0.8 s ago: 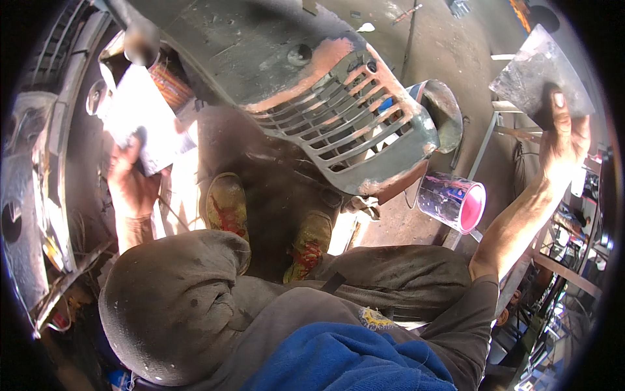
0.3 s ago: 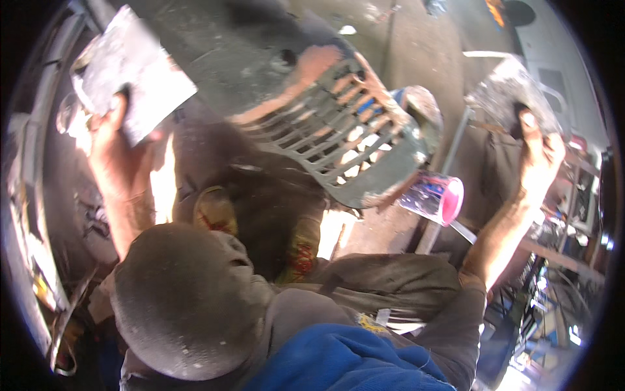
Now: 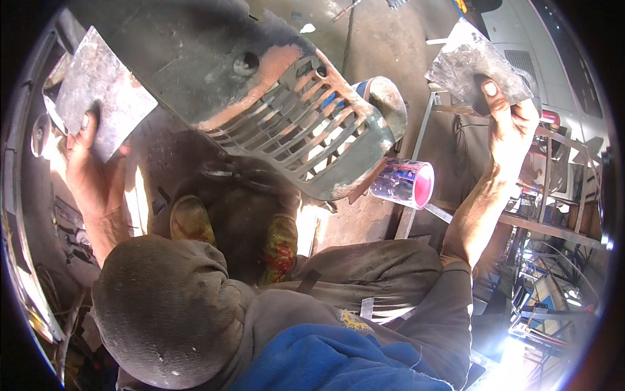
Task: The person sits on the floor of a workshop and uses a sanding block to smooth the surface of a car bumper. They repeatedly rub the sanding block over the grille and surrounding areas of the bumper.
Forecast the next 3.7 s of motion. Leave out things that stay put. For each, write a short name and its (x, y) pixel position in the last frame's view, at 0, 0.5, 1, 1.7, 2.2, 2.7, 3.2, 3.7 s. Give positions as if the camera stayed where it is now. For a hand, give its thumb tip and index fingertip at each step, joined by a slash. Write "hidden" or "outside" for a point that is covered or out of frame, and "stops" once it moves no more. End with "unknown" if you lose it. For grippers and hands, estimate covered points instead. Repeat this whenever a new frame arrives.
square metal filler spreader plate: (103, 93) (105, 92) (113, 89) (240, 48) (268, 30) outside (83, 110) (75, 330)
stained metal filler spreader plate: (475, 68) (477, 75) (437, 67) (361, 38) hidden hidden hidden hidden
left hand: (90, 122)/(87, 108) (88, 124)/(90, 105) (105, 109)/(108, 86) (235, 56)/(232, 41) (257, 11)/(269, 4) outside unknown
right hand: (486, 87)/(488, 73) (488, 96)/(489, 75) (451, 87)/(450, 61) (379, 43)/(371, 23) (376, 80)/(370, 58) unknown

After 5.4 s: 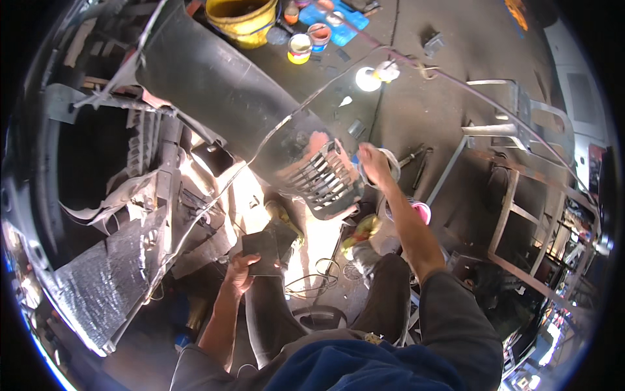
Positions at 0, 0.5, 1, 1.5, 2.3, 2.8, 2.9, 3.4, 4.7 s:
square metal filler spreader plate: (262, 253) (240, 222) (230, 245) (241, 200) (218, 225) (225, 224) (228, 226) (221, 236) (222, 235)
stained metal filler spreader plate: hidden (250, 200) (231, 218) (241, 179) (211, 209) (220, 206) (223, 207) (213, 219) (215, 219)
small gray sanding block: hidden hidden (317, 100) (270, 197) (268, 228) (274, 214) (273, 213) (267, 222) (263, 224)
left hand: (258, 258)/(264, 250) (250, 233)/(238, 224) (237, 251)/(228, 243) (240, 205)/(237, 194) (218, 229)/(215, 223) (225, 231)/(220, 223) (227, 233)/(222, 224) (222, 242)/(217, 234) (222, 240)/(218, 234)
right hand: (360, 157)/(361, 153) (331, 71)/(333, 63) (322, 104)/(317, 93) (280, 194)/(270, 196) (278, 225)/(264, 225) (281, 214)/(269, 207) (278, 212)/(265, 207) (266, 225)/(260, 219) (264, 223)/(258, 225)

